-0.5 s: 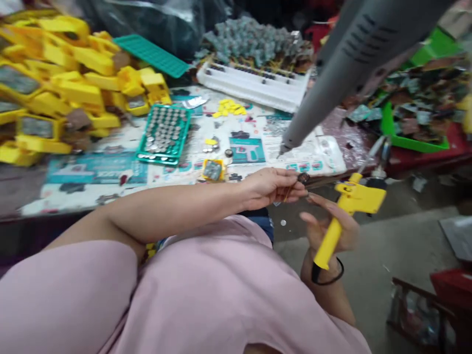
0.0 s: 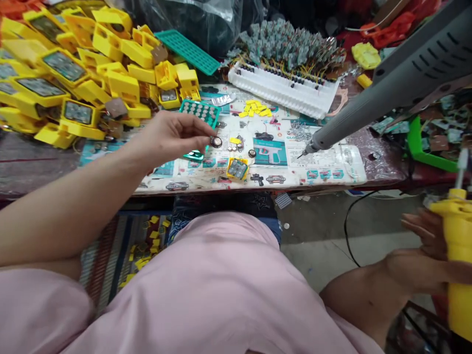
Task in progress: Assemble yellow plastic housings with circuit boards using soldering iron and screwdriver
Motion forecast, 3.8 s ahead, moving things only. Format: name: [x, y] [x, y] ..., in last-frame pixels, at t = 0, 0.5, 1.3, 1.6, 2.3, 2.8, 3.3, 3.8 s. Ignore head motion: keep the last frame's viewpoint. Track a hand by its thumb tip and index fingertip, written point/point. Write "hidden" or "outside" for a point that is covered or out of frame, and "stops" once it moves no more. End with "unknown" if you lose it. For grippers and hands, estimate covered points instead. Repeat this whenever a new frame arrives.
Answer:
yellow soldering iron: hidden [382, 209] [312, 161] [309, 161] [300, 160] [270, 163] [270, 159] [274, 155]
small green circuit board: [237, 169] [237, 169] [237, 169] [237, 169] [238, 171] [240, 162] [245, 160] [250, 163]
small round black buzzers: [215, 142] [247, 133] [258, 135] stops
left hand: [212, 144]/[218, 138] [237, 135]/[247, 129] [241, 137]/[246, 136] [244, 135]/[246, 138] [231, 159]/[243, 163] [232, 159]/[236, 162] [231, 158]/[238, 159] [226, 154]/[235, 156]

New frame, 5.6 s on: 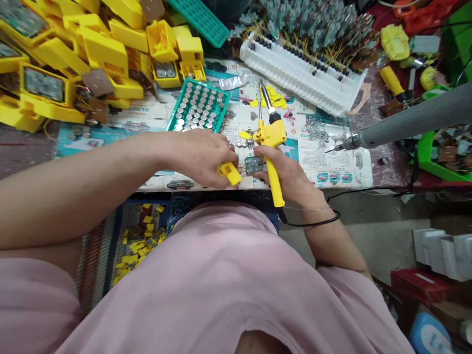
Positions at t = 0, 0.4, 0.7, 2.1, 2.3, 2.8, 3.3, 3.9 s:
yellow soldering iron: [271, 152] [271, 150] [274, 149] hidden [309, 227] [299, 223] [301, 225] [296, 222]

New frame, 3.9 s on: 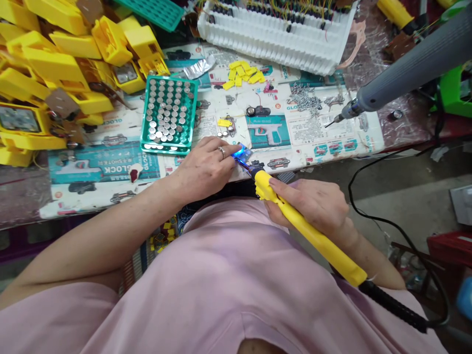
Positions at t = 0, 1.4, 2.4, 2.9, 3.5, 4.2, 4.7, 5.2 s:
yellow soldering iron: [286, 206] [283, 208] [265, 167] [259, 151] [262, 150] [262, 148] [263, 149] [268, 125]
small green circuit board: [243, 154] [242, 155] [239, 153] [233, 152] [238, 147] [239, 145] [240, 147] [229, 155]
left hand: [231, 164]/[229, 168] [231, 165]/[231, 168] [216, 173]/[219, 149] [207, 151]/[204, 147] [218, 153]/[210, 147] [224, 154]/[218, 153] [216, 135]/[206, 140] [112, 151]/[110, 156]

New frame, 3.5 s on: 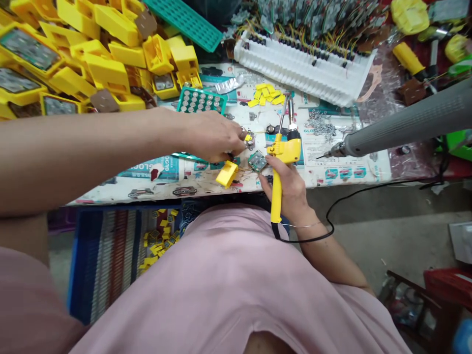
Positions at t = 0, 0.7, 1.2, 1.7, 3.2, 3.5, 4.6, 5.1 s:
yellow soldering iron: [280, 167] [281, 166] [282, 167] [290, 146] [264, 185] [230, 216] [195, 218] [202, 214]
small yellow plastic housing: [227, 174] [232, 177] [223, 166] stops
small green circuit board: [257, 161] [259, 159] [258, 161] [248, 165] stops
round black and silver buzzer: [231, 156] hidden hidden hidden [117, 144] stops
left hand: [235, 163]/[229, 156] [243, 165]/[237, 163] [240, 149]/[228, 151] [142, 150]/[136, 153] [223, 213]/[219, 205] [170, 209]/[172, 209] [154, 183]/[160, 185] [154, 188]/[160, 189]
right hand: [263, 176]/[265, 156] [265, 173]/[267, 154] [262, 176]/[266, 155] [272, 155]/[267, 135] [230, 197]/[236, 175] [222, 237]/[217, 197] [188, 222]/[189, 217] [201, 213]/[187, 207]

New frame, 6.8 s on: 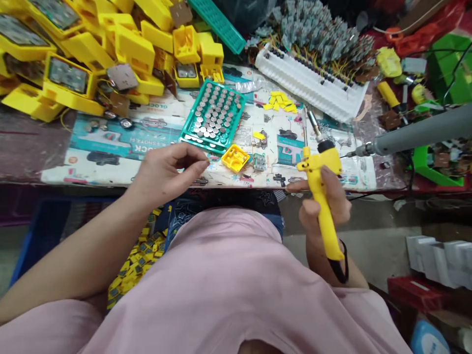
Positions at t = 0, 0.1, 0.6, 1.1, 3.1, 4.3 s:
yellow soldering iron: [319, 185] [311, 178] [295, 150] [288, 160] [328, 228] [295, 232]
small yellow plastic housing: [235, 158] [235, 158] [240, 157] [267, 149] stops
small green circuit board: [258, 162] [258, 162] [258, 162] [266, 169] stops
left hand: [206, 163]/[204, 166] [217, 168]/[217, 173] [234, 174]/[237, 174] [246, 179]/[246, 181] [254, 171]/[254, 173] [256, 169]/[254, 170]
right hand: [299, 200]/[305, 171] [291, 187]/[292, 170] [261, 173]/[278, 146] [267, 177]/[270, 158] [313, 224]/[329, 209] [281, 222]/[290, 226]

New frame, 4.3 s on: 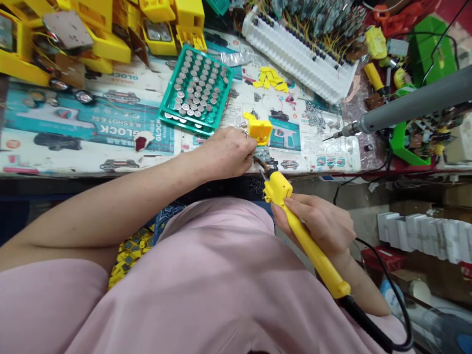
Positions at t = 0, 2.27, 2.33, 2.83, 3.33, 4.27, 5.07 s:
yellow soldering iron: [291, 212] [311, 207] [311, 207] [313, 204] [313, 199] [314, 191] [302, 166]
right hand: [276, 204]/[286, 207] [295, 202]/[307, 186] [294, 203]/[307, 184] [297, 197]/[313, 181] unknown

